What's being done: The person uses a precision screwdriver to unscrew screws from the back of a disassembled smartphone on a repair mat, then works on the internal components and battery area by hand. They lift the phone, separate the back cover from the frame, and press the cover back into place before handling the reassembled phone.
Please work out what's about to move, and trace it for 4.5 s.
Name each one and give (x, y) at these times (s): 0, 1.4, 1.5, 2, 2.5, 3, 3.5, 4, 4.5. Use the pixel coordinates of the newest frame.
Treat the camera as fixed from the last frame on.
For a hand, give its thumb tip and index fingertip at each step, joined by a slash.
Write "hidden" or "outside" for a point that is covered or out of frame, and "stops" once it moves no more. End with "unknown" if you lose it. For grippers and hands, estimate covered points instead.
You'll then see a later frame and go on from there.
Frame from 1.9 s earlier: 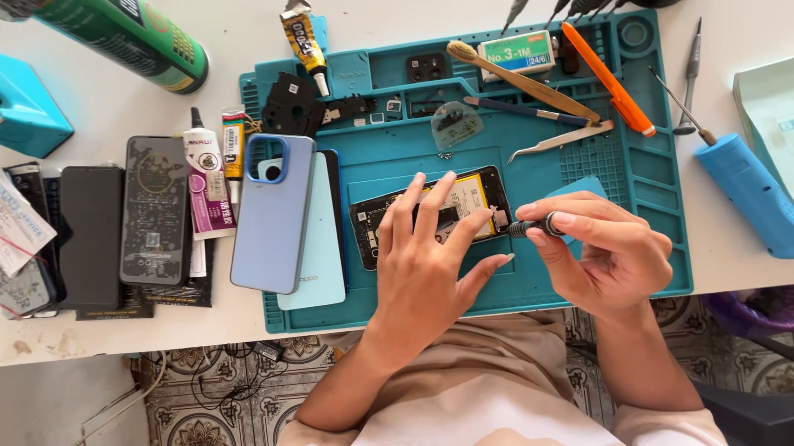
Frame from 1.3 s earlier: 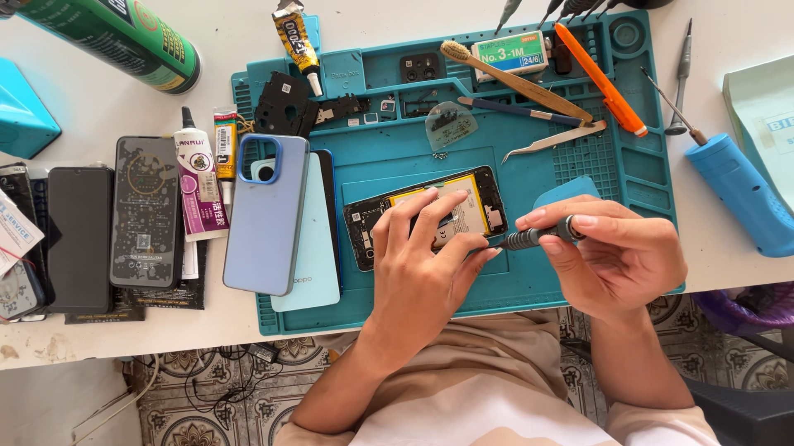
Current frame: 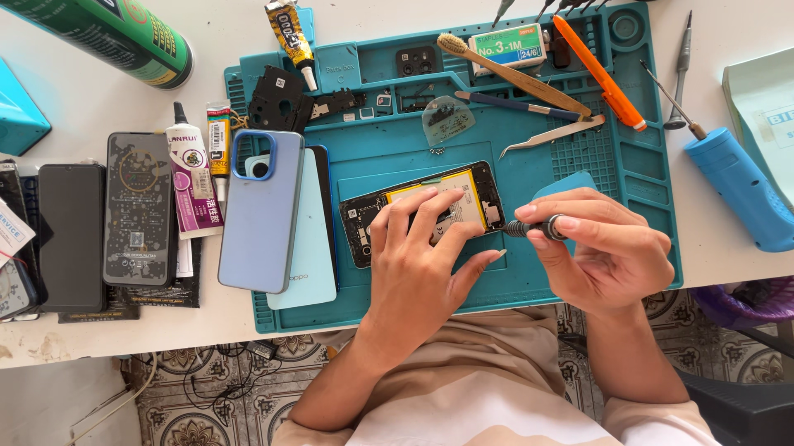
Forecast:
grey precision screwdriver with ribbed grip: (531, 228) (494, 266) (487, 260) (518, 188) (518, 207) (517, 199) (498, 180) (488, 178) (461, 158)
opened black smartphone with exposed battery: hidden (402, 234) (398, 228) (416, 188) (416, 203) (410, 190) (404, 178) (394, 176) (368, 164)
right hand: (530, 226)/(566, 214) (486, 276)/(528, 245) (480, 268)/(517, 237) (501, 199)/(542, 165) (502, 215)/(544, 187) (499, 209)/(539, 180) (486, 203)/(514, 167) (478, 192)/(509, 159) (451, 173)/(486, 134)

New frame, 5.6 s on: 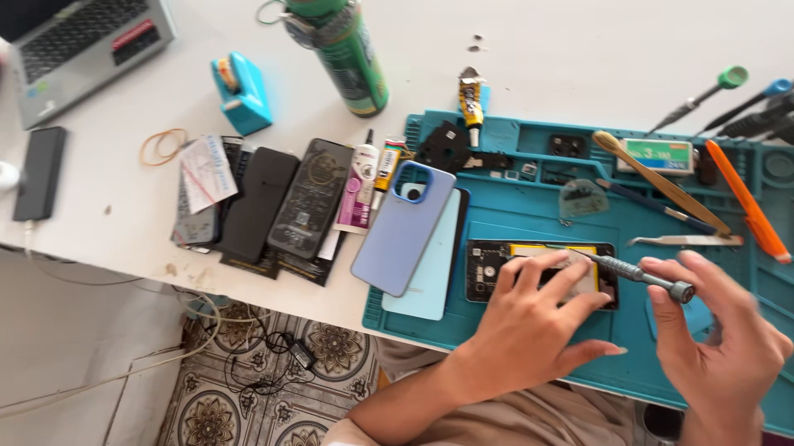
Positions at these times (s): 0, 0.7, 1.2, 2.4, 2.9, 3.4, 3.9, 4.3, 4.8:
grey precision screwdriver with ribbed grip: (639, 275) (578, 269) (567, 274) (608, 344) (612, 353) (609, 357) (607, 358) (620, 362) (606, 372)
opened black smartphone with exposed battery: (542, 274) (522, 278) (513, 287) (514, 294) (513, 299) (512, 302) (510, 304) (514, 306) (522, 314)
left hand: (615, 350)/(600, 299) (596, 353)/(584, 299) (583, 364)/(571, 307) (539, 316)/(536, 309) (536, 324)/(538, 317) (537, 329)/(536, 321) (538, 333)/(536, 322) (548, 345)/(551, 337) (573, 360)/(569, 339)
right hand: (653, 283)/(681, 278) (590, 288)/(606, 285) (570, 290)/(587, 286) (634, 351)/(653, 349) (640, 366)/(654, 353) (632, 367)/(649, 354) (627, 360)/(644, 352) (631, 369)/(688, 369) (588, 366)/(662, 374)

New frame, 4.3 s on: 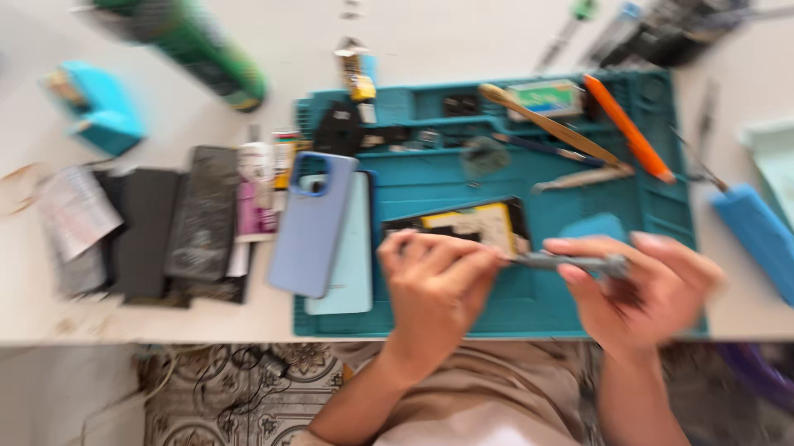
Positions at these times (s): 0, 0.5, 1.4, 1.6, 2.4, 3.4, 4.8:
grey precision screwdriver with ribbed grip: (564, 263) (553, 273) (582, 234) (583, 233) (584, 239) (600, 242) (597, 242)
opened black smartphone with exposed battery: (455, 235) (463, 240) (475, 245) (475, 246) (482, 248) (488, 251) (489, 253)
left hand: (495, 265)/(497, 256) (521, 273)/(513, 252) (545, 285)/(528, 248) (546, 286)/(529, 248) (563, 304)/(561, 268) (569, 307)/(566, 273) (570, 309)/(567, 273)
right hand: (576, 266)/(626, 250) (536, 274)/(602, 256) (564, 244)/(616, 225) (564, 243)/(615, 222) (570, 249)/(617, 231) (582, 255)/(635, 236) (583, 251)/(633, 238)

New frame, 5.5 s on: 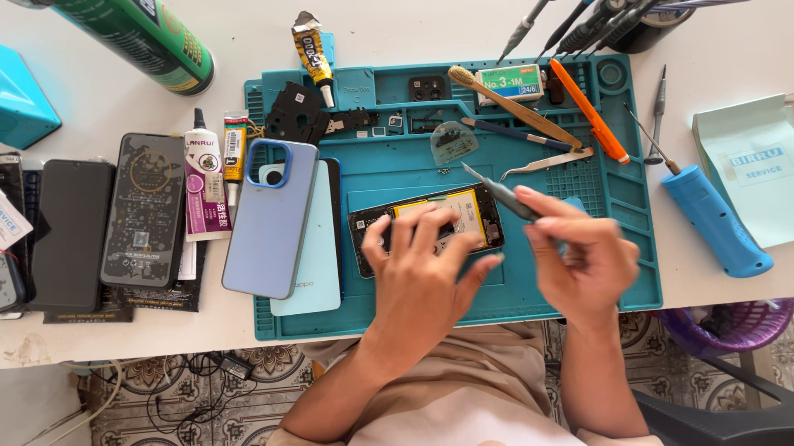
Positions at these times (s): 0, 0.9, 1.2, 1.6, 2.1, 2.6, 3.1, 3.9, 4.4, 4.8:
grey precision screwdriver with ribbed grip: (506, 197) (482, 207) (535, 224) (558, 246) (568, 266) (571, 271) (564, 269) (561, 272) (566, 248) (567, 224)
opened black smartphone with exposed battery: (426, 230) (429, 231) (437, 230) (446, 232) (447, 235) (449, 234) (449, 234) (452, 234) (452, 236) (443, 246)
left hand: (493, 263)/(477, 242) (470, 243)/(463, 232) (474, 238)/(452, 210) (504, 261)/(486, 242) (523, 296)/(501, 281) (527, 298)/(500, 279) (526, 293)/(498, 277) (525, 287)/(498, 275) (531, 285)/(498, 251) (510, 269)/(479, 205)
right hand: (526, 221)/(551, 217) (498, 225)/(506, 221) (552, 226)/(576, 221) (574, 231)/(596, 218) (585, 236)/(595, 223) (586, 239)/(597, 231) (574, 240)/(588, 230) (560, 258)/(591, 232) (547, 260)/(603, 227) (547, 237)/(615, 218)

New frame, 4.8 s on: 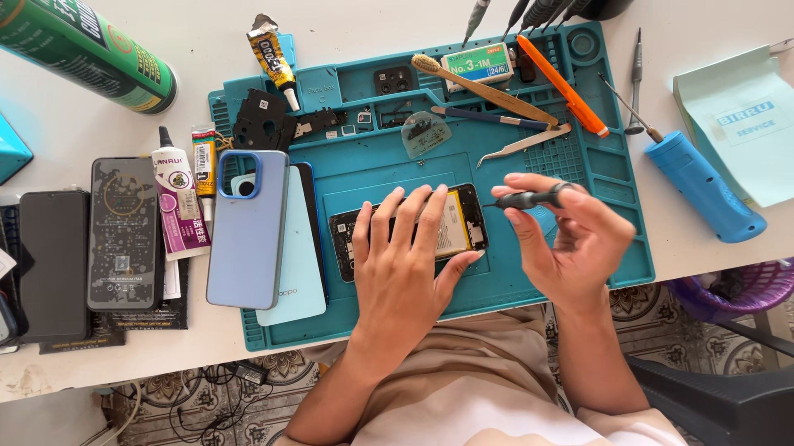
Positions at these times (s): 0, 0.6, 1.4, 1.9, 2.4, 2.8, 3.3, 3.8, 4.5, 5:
grey precision screwdriver with ribbed grip: (526, 199) (509, 201) (505, 202) (509, 204) (511, 208) (511, 202) (518, 202) (517, 244) stops
left hand: (477, 250)/(439, 189) (473, 256)/(442, 202) (477, 253)/(447, 203) (492, 280)/(468, 272) (486, 274)/(476, 270) (485, 266)/(469, 263) (485, 262)/(474, 255) (441, 237)/(437, 248) stops
right hand: (510, 214)/(569, 188) (497, 214)/(537, 187) (493, 221)/(526, 192) (502, 219)/(534, 196) (501, 221)/(533, 200) (499, 221)/(536, 197) (498, 215)/(540, 194) (507, 250)/(577, 222) (517, 246)/(597, 235) (516, 248)/(598, 235)

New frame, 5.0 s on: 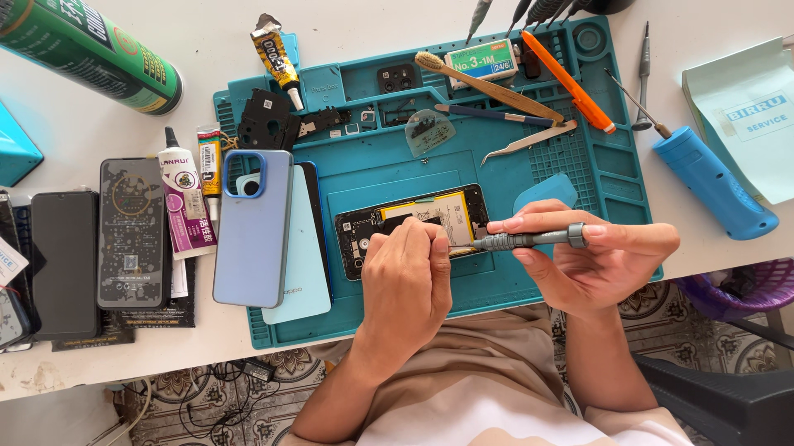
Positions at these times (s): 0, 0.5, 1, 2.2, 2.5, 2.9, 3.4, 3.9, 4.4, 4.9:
grey precision screwdriver with ribbed grip: (524, 240) (524, 244) (524, 243) (524, 242) (525, 241) (523, 241) (547, 217) (529, 231) (527, 235) (535, 235)
left hand: (444, 235)/(438, 247) (443, 235)/(439, 248) (442, 234)/(440, 248) (442, 235)/(439, 248) (444, 235)/(440, 248) (446, 236)/(442, 249) (464, 246)/(455, 222) (466, 241)/(458, 233) (468, 246)/(461, 241) (471, 248)/(460, 246)
right hand: (518, 242)/(600, 228) (521, 247)/(603, 230) (519, 246)/(598, 230) (520, 244)/(601, 229) (519, 244)/(599, 228) (518, 245)/(597, 227) (535, 219)/(612, 214) (524, 233)/(598, 222) (520, 241)/(591, 225) (531, 239)/(605, 227)

